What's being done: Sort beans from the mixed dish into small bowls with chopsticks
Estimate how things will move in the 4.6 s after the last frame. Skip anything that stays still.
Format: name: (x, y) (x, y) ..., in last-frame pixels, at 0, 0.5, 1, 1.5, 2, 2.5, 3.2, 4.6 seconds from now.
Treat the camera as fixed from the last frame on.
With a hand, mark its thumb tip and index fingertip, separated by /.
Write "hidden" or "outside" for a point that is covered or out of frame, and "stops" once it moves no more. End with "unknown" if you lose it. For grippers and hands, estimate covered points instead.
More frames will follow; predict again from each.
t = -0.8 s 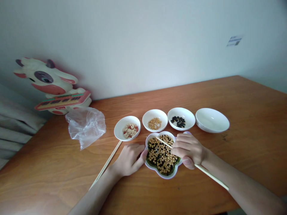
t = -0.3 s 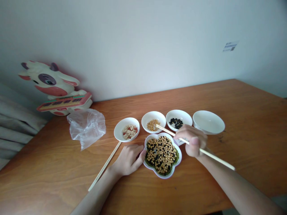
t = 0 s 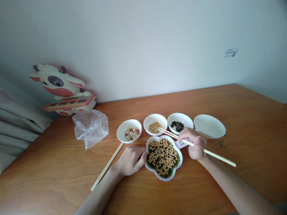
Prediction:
pair of light wooden chopsticks: (197, 147) (200, 145) (193, 138) (187, 145) (188, 145) (190, 143) (192, 139) (203, 139)
right hand: (197, 139)/(179, 144) (196, 138)/(184, 147) (191, 125)/(180, 143) (180, 135)/(174, 149) (181, 134)/(174, 149) (183, 133)/(177, 148) (179, 132)/(178, 147) (196, 128)/(192, 151)

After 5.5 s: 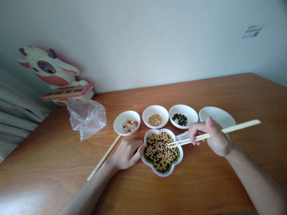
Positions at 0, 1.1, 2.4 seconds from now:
pair of light wooden chopsticks: (213, 134) (207, 138) (202, 138)
right hand: (210, 118)/(195, 144) (204, 125)/(190, 147) (196, 125)/(187, 148)

